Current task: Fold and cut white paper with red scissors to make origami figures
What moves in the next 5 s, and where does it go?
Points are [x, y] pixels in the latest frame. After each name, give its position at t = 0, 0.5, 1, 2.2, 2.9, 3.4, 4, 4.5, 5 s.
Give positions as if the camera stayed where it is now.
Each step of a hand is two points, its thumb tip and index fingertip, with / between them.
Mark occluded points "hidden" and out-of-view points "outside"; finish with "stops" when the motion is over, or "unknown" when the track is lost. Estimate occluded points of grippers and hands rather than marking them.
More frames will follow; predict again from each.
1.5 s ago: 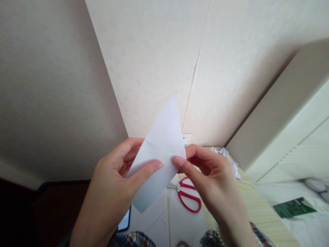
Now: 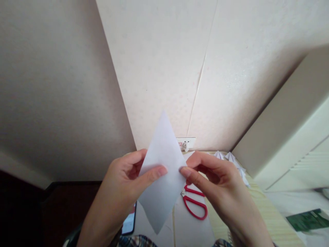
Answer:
folded white paper sheet: [162, 168] [167, 165] [176, 159] [168, 168] [161, 173] [157, 183] [151, 190] [157, 180] [170, 169]
left hand: [169, 166]/[167, 160] [162, 164]/[158, 165] [160, 163]/[156, 168] [161, 166]/[161, 173] [158, 162]/[159, 161] [153, 158]/[148, 160] [140, 149]/[140, 158] [146, 152]/[147, 149] [156, 163]/[154, 167]
right hand: [180, 166]/[186, 181] [184, 163]/[191, 179] [194, 158]/[197, 171] [183, 165]/[190, 182] [177, 171]/[184, 185] [175, 175]/[182, 192] [169, 182]/[177, 198] [174, 173]/[180, 188] [188, 164]/[192, 180]

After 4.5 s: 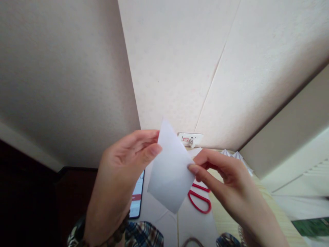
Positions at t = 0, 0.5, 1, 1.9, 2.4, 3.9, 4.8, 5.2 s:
folded white paper sheet: [171, 169] [184, 160] [198, 150] [204, 145] [209, 144] [179, 161] [182, 137] [182, 142]
left hand: [162, 141]/[162, 139] [170, 153]/[169, 157] [172, 156]/[173, 163] [177, 155]/[174, 160] [179, 159]/[173, 161] [179, 152]/[173, 135] [168, 145]/[168, 155] [163, 141]/[165, 158]
right hand: [188, 165]/[193, 180] [203, 157]/[207, 172] [216, 152]/[218, 166] [224, 149]/[226, 167] [231, 147]/[232, 163] [213, 154]/[209, 135] [211, 148]/[212, 151] [208, 150]/[207, 157]

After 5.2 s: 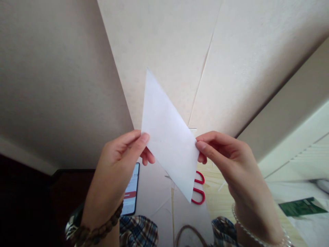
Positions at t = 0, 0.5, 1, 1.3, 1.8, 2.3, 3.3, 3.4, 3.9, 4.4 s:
folded white paper sheet: [169, 136] [171, 140] [167, 134] [167, 141] [166, 132] [178, 151] [159, 145] [162, 146] [179, 156] [177, 157]
left hand: [149, 136]/[152, 154] [152, 139]/[156, 145] [152, 137]/[153, 144] [153, 139]/[156, 137] [156, 143]/[158, 145] [170, 155]/[175, 156] [150, 137]/[148, 130] [150, 135]/[145, 128] [167, 146]/[176, 149] [164, 149]/[173, 152]
right hand: [195, 143]/[195, 149] [196, 143]/[196, 150] [194, 144]/[194, 150] [194, 143]/[193, 146] [196, 142]/[196, 151] [191, 144]/[193, 151] [191, 147]/[194, 154] [194, 145]/[196, 151] [184, 151]/[185, 155] [184, 152]/[184, 156]

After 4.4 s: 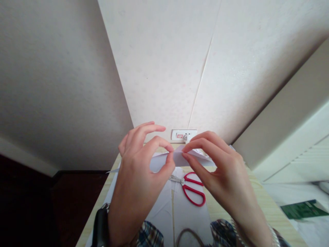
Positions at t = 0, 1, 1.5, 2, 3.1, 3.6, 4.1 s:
folded white paper sheet: [177, 159] [188, 160] [178, 152] [168, 144] [150, 143] [168, 148] [165, 156]
left hand: [165, 151]/[173, 154] [161, 153]/[168, 156] [138, 148]/[141, 152] [163, 161]/[168, 151] [141, 143]/[100, 110] [136, 141]/[125, 113] [147, 144]/[148, 144]
right hand: [184, 154]/[184, 158] [212, 150]/[213, 156] unknown

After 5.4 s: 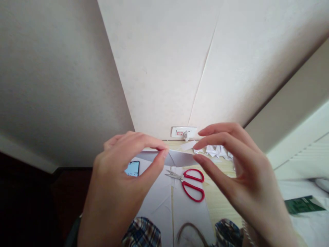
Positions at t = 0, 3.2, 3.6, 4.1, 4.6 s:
folded white paper sheet: [172, 158] [156, 146] [178, 149] [173, 161] [172, 157]
left hand: [166, 149]/[170, 155] [103, 149]/[97, 143] [146, 147]/[150, 140] [150, 142]/[159, 145] [149, 138]/[152, 149]
right hand: [195, 154]/[196, 152] [203, 154]/[207, 136] [200, 144]/[203, 160] [208, 139]/[202, 140] [197, 165]/[190, 129]

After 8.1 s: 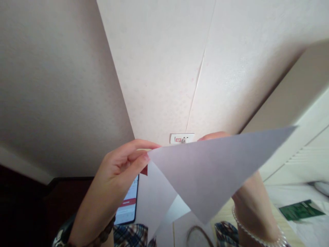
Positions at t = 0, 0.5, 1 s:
folded white paper sheet: [198, 175] [192, 176] [190, 176]
right hand: [202, 151]/[204, 148] [204, 144]/[195, 149] [205, 146]/[193, 147]

